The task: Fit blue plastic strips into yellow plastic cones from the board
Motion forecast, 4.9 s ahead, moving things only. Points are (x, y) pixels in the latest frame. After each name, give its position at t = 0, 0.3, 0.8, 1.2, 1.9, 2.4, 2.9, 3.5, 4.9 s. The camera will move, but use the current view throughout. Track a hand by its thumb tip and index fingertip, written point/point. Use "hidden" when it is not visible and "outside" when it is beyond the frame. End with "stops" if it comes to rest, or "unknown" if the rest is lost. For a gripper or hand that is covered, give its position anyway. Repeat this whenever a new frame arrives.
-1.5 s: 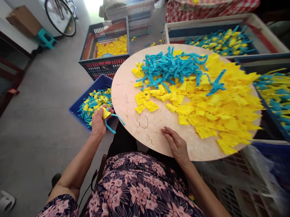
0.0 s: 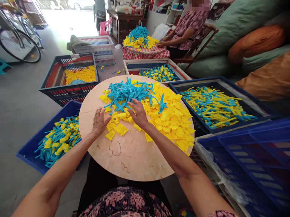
bunch of blue plastic strips: (128, 92) (128, 92) (126, 92) (129, 104) (132, 110) stops
left hand: (110, 117)/(105, 109) (112, 101)/(107, 95) (117, 93)/(113, 89) (121, 104)/(120, 100) (115, 118)/(113, 105) (122, 145)/(115, 127) (105, 152)/(102, 138) (111, 162)/(109, 149) (111, 150)/(118, 146)
right hand: (128, 108)/(127, 103) (131, 90)/(132, 85) (132, 84)/(132, 87) (137, 97)/(132, 96) (158, 96)/(157, 94) (149, 113)/(143, 107) (138, 141)/(132, 137) (128, 147)/(128, 149) (137, 126)/(138, 128)

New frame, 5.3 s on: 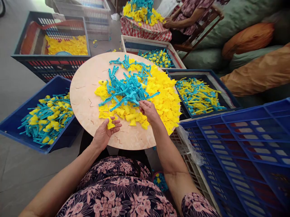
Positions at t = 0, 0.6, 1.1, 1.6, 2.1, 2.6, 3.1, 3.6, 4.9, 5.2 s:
blue plastic strip: (135, 102) (128, 109) (115, 123) (116, 128) (114, 129) (114, 129) (112, 130) (109, 131) (112, 141) (112, 140)
blue plastic strip: hidden hidden hidden hidden hidden hidden hidden hidden (135, 108) (124, 131)
left hand: (109, 118)/(114, 118) (109, 116)/(114, 117) (107, 115)/(113, 115) (105, 117)/(112, 115) (105, 120)/(112, 116) (104, 120)/(111, 116) (103, 119)/(109, 117) (103, 120)/(109, 117) (115, 126)/(116, 123) (116, 126)/(116, 122)
right hand: (137, 101)/(138, 105) (134, 113)/(132, 110) (121, 128)/(117, 125) (120, 131)/(117, 130) (116, 134)/(112, 136) (115, 135)/(112, 135) (113, 136)/(111, 135) (111, 137)/(109, 135) (133, 111)/(129, 110) (130, 137)/(124, 138)

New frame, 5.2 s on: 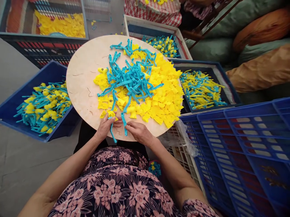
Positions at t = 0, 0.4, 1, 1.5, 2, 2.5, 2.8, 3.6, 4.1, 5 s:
yellow plastic cone half: (112, 115) (112, 115) (112, 115) (112, 114) (112, 115) (111, 113) (115, 112) (113, 116) (109, 116) (94, 113)
blue plastic strip: (112, 131) (112, 131) (112, 131) (113, 131) (113, 131) (111, 129) (117, 133) (114, 138) (111, 141) (100, 135)
blue plastic strip: (124, 122) (127, 117) (119, 117) (118, 118) (117, 117) (115, 116) (121, 115) (118, 120) (110, 119) (106, 122)
left hand: (116, 117)/(116, 113) (117, 118)/(116, 114) (116, 117)/(116, 112) (116, 117)/(116, 112) (116, 117)/(116, 112) (115, 115)/(115, 113) (120, 114)/(120, 110) (117, 116)/(118, 114) (117, 119)/(114, 115) (101, 113)/(98, 110)
right hand: (130, 129)/(124, 129) (126, 120)/(126, 116) (123, 121)/(119, 118) (121, 121)/(118, 119) (120, 122)/(117, 117) (118, 122)/(116, 116) (123, 119)/(121, 116) (118, 125)/(116, 125) (117, 128)/(113, 124) (130, 116)/(135, 114)

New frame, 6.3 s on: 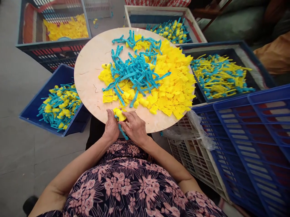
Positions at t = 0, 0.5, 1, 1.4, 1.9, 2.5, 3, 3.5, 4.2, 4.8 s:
yellow plastic cone half: (116, 112) (117, 113) (119, 113) (118, 114) (113, 116) (107, 112) (114, 120) (107, 117) (106, 115) (104, 112)
blue plastic strip: (123, 131) (122, 131) (122, 133) (117, 134) (112, 135) (110, 132) (118, 136) (112, 135) (110, 132) (110, 125)
blue plastic strip: hidden hidden hidden (131, 128) (125, 125) (122, 124) (125, 126) (118, 123) (121, 123) (125, 119)
yellow plastic cone half: (121, 115) (120, 115) (121, 116) (120, 117) (114, 118) (108, 114) (115, 121) (108, 118) (107, 116) (106, 112)
left hand: (108, 106)/(122, 109) (110, 105)/(124, 106) (116, 105)/(127, 108) (121, 111)/(124, 113) (112, 109)/(119, 114) (106, 107)/(114, 107) (116, 124)/(121, 115) (109, 116)/(113, 113) (104, 108)/(110, 110) (104, 111)/(109, 107)
right hand: (120, 121)/(120, 114) (123, 120)/(118, 113) (124, 120)/(120, 115) (128, 119)/(123, 114) (129, 114)/(121, 129) (121, 123)/(114, 129) (116, 131)/(114, 124) (114, 125)/(112, 123) (121, 117)/(113, 123) (109, 133)/(111, 133)

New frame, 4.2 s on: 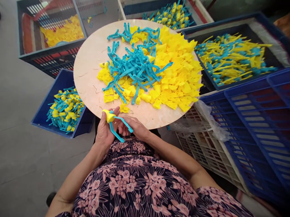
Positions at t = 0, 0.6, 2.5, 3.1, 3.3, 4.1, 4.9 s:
yellow plastic cone half: (108, 116) (105, 112) (118, 122) hidden hidden hidden hidden
blue plastic strip: (114, 132) (112, 125) (112, 140) hidden hidden hidden hidden
blue plastic strip: (124, 122) (127, 118) (126, 137) hidden hidden hidden hidden
yellow plastic cone half: (109, 116) (107, 113) (118, 122) hidden hidden hidden hidden
yellow plastic cone half: (124, 108) (124, 108) (124, 108) (124, 108) (124, 108) (118, 117) (113, 110)
left hand: (106, 109)/(112, 110) (105, 112)/(109, 108) (120, 121)/(125, 120) (60, 112)/(48, 109) (77, 106)/(72, 101) (116, 106)/(124, 113) (111, 102)/(112, 101)
right hand: (123, 116)/(116, 122) (112, 133)/(114, 133) (125, 112)/(112, 113) (144, 113)/(139, 108) (131, 110)/(129, 107) (125, 116)/(118, 113) (129, 108)/(125, 108)

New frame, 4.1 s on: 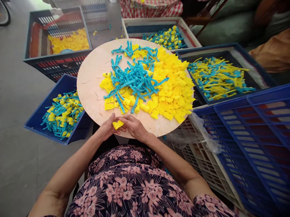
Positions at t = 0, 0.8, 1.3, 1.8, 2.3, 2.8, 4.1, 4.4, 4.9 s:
yellow plastic cone half: (118, 125) (113, 117) (116, 118) (114, 117) (113, 117) (116, 116) stops
blue plastic strip: hidden (125, 110) (119, 122) (119, 123) (117, 125) (119, 124) (119, 128) stops
blue plastic strip: hidden hidden hidden hidden hidden hidden (132, 106) (127, 101) (124, 115)
left hand: (117, 113)/(124, 120) (112, 110)/(113, 109) (111, 111)/(115, 111) (99, 111)/(113, 110) (98, 112)/(111, 112) (120, 118)/(116, 111) (119, 114)/(120, 112) stops
right hand: (124, 124)/(117, 121) (129, 116)/(125, 116) (123, 126)/(121, 119) (121, 131)/(117, 135) (119, 132)/(119, 135) (120, 130)/(120, 131) (134, 102)/(134, 104) (133, 102)/(130, 103) (128, 118)/(128, 119)

